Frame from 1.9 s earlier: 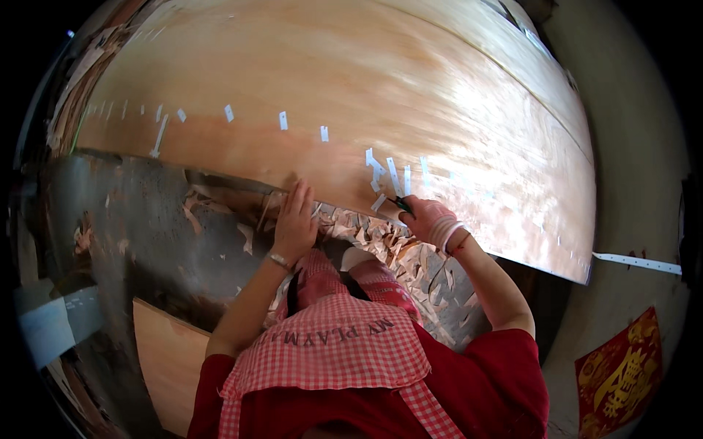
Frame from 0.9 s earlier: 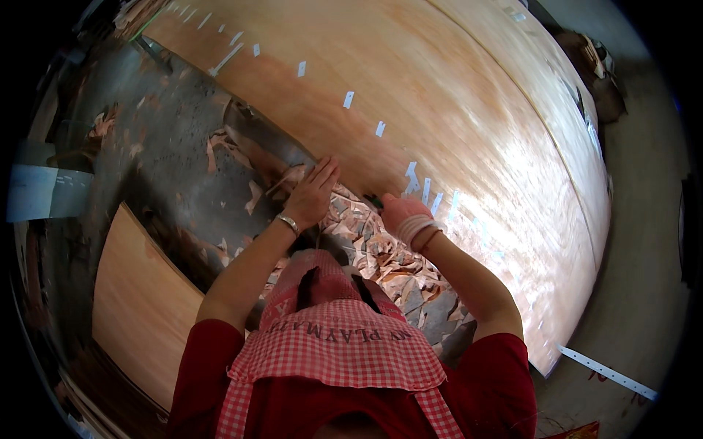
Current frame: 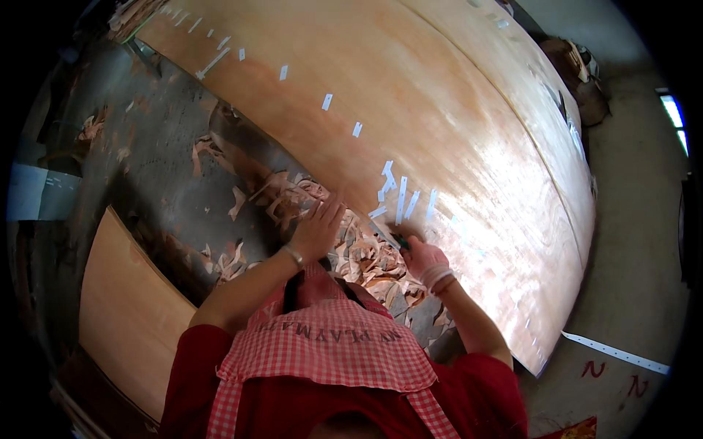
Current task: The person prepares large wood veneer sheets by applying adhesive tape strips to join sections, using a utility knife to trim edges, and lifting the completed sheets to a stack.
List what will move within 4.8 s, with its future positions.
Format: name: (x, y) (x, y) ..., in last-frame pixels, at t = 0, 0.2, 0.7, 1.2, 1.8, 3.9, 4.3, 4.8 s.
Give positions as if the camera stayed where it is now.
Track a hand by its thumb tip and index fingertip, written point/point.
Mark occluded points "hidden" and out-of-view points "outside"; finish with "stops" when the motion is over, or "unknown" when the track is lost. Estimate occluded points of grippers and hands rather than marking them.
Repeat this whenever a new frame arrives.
green and black utility knife: (402, 243) (399, 254) (336, 180) (304, 156) (346, 189) (403, 280) (391, 241) (393, 240)
left hand: (334, 229)/(341, 207) (322, 261)/(332, 245) (277, 163)/(282, 140) (272, 164)/(284, 141) (277, 164)/(283, 141) (344, 202)/(347, 204) (352, 228)/(363, 211) (356, 229)/(364, 213)
right hand: (401, 251)/(409, 247) (398, 260)/(406, 253) (344, 192)/(352, 188) (312, 164)/(321, 159) (354, 197)/(360, 194) (399, 285)/(407, 275) (394, 252)/(403, 249) (401, 250)/(405, 247)

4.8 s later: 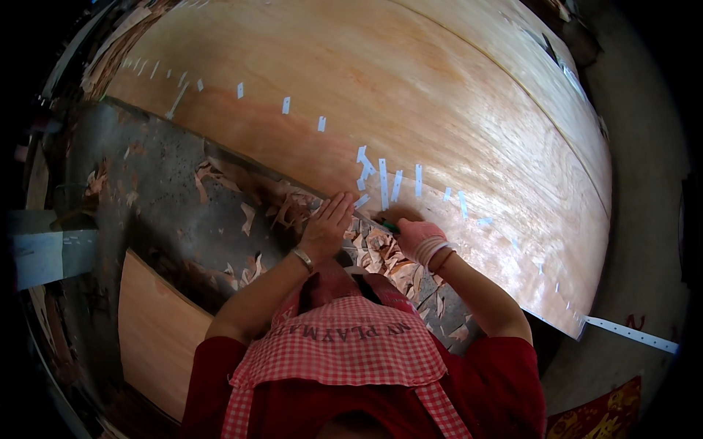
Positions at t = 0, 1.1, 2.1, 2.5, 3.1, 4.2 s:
green and black utility knife: (390, 226) (433, 261) (421, 279) (353, 235) (182, 153) (146, 70)
left hand: (347, 223)/(351, 205) (350, 259)/(360, 239) (322, 260)/(325, 251) (259, 264)/(264, 263) (151, 210)/(152, 205) (69, 60)/(71, 60)
right hand: (399, 234)/(404, 230) (431, 267)/(438, 264) (413, 279)/(421, 277) (336, 238)/(345, 239) (172, 162)/(184, 159) (142, 71)/(147, 70)

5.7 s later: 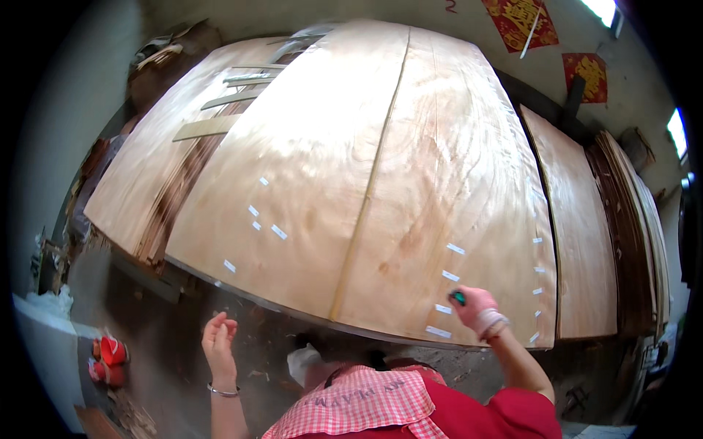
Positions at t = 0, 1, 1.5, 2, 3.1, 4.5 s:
green and black utility knife: (459, 297) (355, 286) (385, 336) (400, 319) (583, 344) (640, 329)
large taped wood veneer sheet: (368, 165) (369, 157) (407, 165) (433, 178) (472, 197) (576, 241)
long thin bamboo stick: (377, 154) (380, 143) (393, 172) hidden hidden hidden
left hand: (225, 322)/(226, 312) (188, 251)/(173, 244) (288, 221)/(290, 212) (476, 260)/(478, 258) (526, 346)/(527, 340) (568, 296)/(567, 292)
right hand: (450, 300)/(455, 295) (350, 292)/(360, 287) (374, 330)/(381, 332) (397, 323)/(410, 302) (583, 329)/(581, 336) (638, 324)/(638, 328)

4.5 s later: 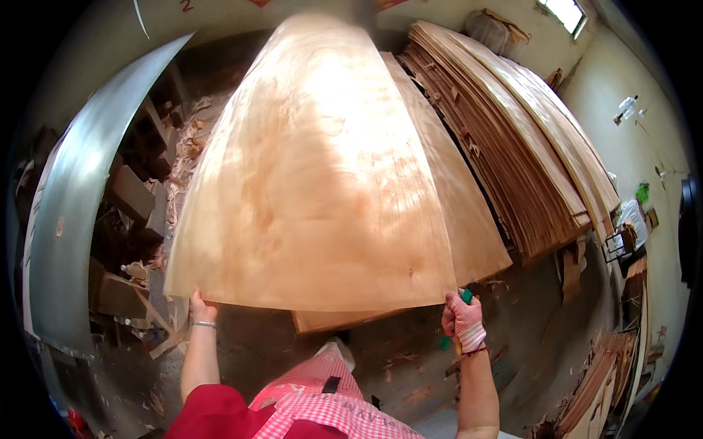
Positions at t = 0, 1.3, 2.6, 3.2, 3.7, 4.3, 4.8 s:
green and black utility knife: (462, 302) (480, 269) (488, 295) (486, 271) stops
large taped wood veneer sheet: (319, 170) (385, 190) (379, 228) (376, 227) (376, 244) (394, 253) (396, 251)
left hand: (194, 282)/(204, 275) (289, 297)/(293, 294) (312, 357)/(310, 354) (328, 324)/(326, 325) (333, 327)/(335, 329) (328, 331)/(328, 333) (398, 315)/(384, 304)
right hand: (449, 289)/(452, 301) (476, 270)/(478, 266) (482, 295)/(485, 292) (482, 272)/(484, 270) (482, 271)/(483, 268) (481, 273)/(481, 273) (481, 274)/(482, 275)

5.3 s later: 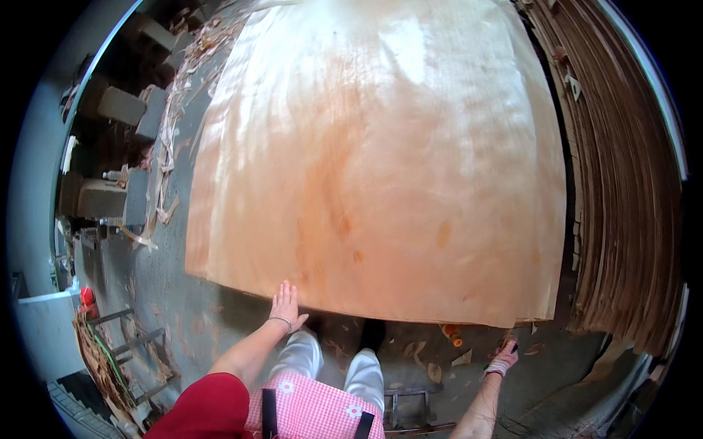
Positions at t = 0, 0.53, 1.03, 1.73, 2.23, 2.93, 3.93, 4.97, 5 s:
green and black utility knife: (513, 348) (580, 349) (421, 307) (408, 229) (399, 237) (348, 272) (341, 384) outside outside
large taped wood veneer sheet: (384, 143) (378, 126) stops
long thin bamboo stick: hidden hidden (411, 110) (391, 57) (406, 46) (349, 87) (313, 188) (300, 187) (297, 186)
right hand: (517, 336)/(508, 341) (581, 337)/(575, 340) (411, 295)/(409, 300) (399, 219)/(394, 236) (394, 219)/(387, 238) (336, 262)/(335, 273) (324, 379)/(338, 383) outside outside

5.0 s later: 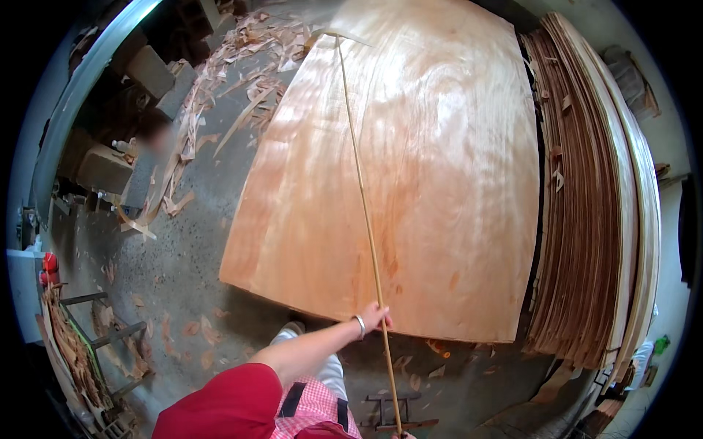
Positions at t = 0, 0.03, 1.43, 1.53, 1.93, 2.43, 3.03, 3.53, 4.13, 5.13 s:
green and black utility knife: (403, 436) (401, 432) (377, 375) (375, 373) (409, 304) (376, 311) (346, 276) (335, 222) (327, 215) (330, 241)
long thin bamboo stick: (368, 230) (369, 231) (401, 236) (395, 235) (421, 205) (409, 178) (371, 154) (343, 145) (334, 159) (333, 167)
left hand: (384, 303)/(384, 311) (380, 294)/(380, 304) (308, 278)/(295, 261) (298, 283)/(282, 269) (305, 292)/(284, 275) (301, 293)/(293, 277) (227, 298)/(229, 297) (220, 309)/(222, 307) (235, 290)/(237, 289) (246, 239)/(246, 241)
right hand: (390, 430)/(392, 430) (387, 427)/(389, 426) (369, 369)/(370, 376) (369, 366)/(367, 375) (404, 295)/(397, 309) (371, 302)/(364, 310) (342, 263)/(332, 272) (330, 211)/(325, 226) (323, 206)/(319, 220) (321, 235)/(325, 244)

